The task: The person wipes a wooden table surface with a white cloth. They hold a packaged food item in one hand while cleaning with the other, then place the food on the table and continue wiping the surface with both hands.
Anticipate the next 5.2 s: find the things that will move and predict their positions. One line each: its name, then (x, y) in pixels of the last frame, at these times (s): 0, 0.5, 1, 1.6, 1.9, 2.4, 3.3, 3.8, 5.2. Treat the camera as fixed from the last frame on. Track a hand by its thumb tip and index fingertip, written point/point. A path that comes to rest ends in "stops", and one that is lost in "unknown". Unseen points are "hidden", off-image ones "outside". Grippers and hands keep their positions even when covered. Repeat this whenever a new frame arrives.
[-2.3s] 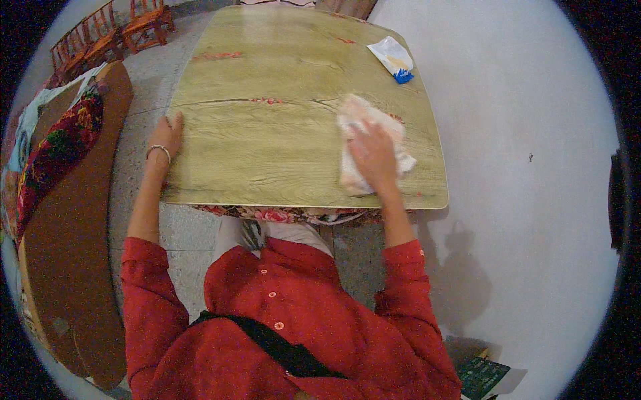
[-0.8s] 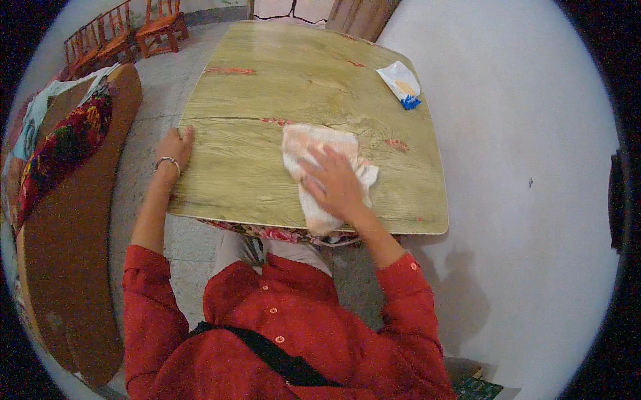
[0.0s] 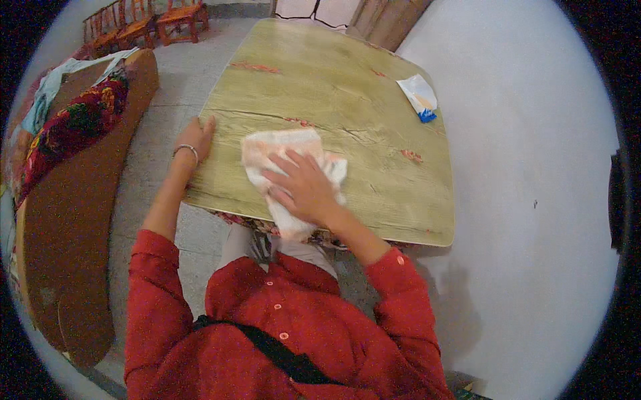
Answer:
white and peach cloth: (292, 178) (416, 173) (426, 216) (398, 218) (436, 198) (441, 194) (368, 122) (358, 194) (442, 205)
right hand: (277, 183)/(270, 162) (399, 170)/(404, 157) (411, 214)/(416, 200) (382, 221)/(386, 204) (423, 191)/(429, 181) (432, 185)/(436, 176) (349, 120)/(353, 108) (342, 203)/(338, 184) (434, 195)/(439, 186)

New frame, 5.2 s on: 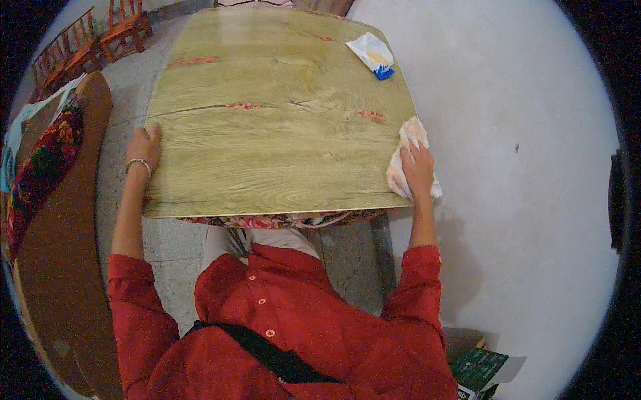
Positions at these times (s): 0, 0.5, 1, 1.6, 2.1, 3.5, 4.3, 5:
white and peach cloth: (413, 160) (306, 168) (270, 87) (299, 140) (354, 166) (412, 158) (414, 180) (289, 184)
left hand: (156, 125)/(144, 135) (159, 125)/(146, 137) (168, 121)/(157, 132) (169, 120)/(158, 130) (165, 122)/(153, 132) (159, 122)/(147, 132) stops
right hand: (401, 151)/(406, 141) (294, 176)/(288, 156) (252, 93)/(251, 83) (280, 154)/(275, 135) (340, 174)/(338, 156) (403, 144)/(412, 135) (404, 182)/(411, 170) (278, 203)/(268, 189)

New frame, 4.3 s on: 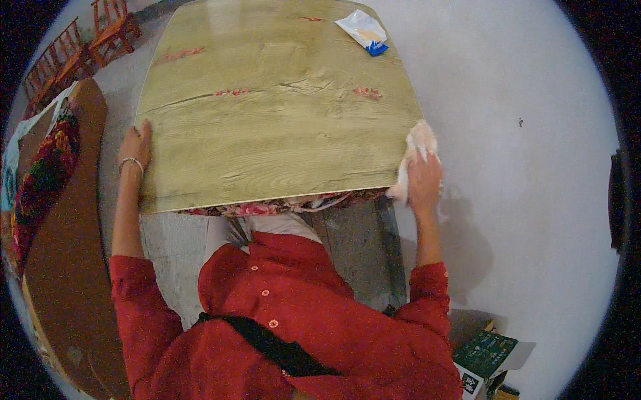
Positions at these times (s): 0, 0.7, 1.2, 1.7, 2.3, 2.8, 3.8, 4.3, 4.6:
white and peach cloth: (419, 162) (286, 174) (394, 167) (193, 183) (383, 143) (282, 119) (281, 99) (372, 92) (303, 134)
right hand: (409, 164)/(416, 151) (276, 195)/(265, 181) (383, 184)/(381, 167) (182, 212)/(165, 198) (374, 120)/(377, 103) (285, 77)/(284, 73) (265, 126)/(265, 103) (347, 98)/(353, 87) (296, 156)/(295, 138)

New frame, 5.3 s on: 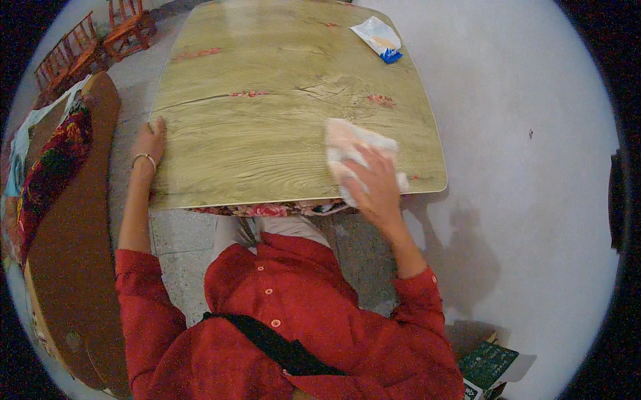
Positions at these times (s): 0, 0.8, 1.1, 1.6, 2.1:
white and peach cloth: (363, 160) (424, 145) (423, 115) (414, 154) (405, 126)
right hand: (353, 175)/(352, 158) (405, 147)/(414, 133) (408, 119)/(417, 109) (390, 165)/(398, 148) (383, 140)/(389, 122)

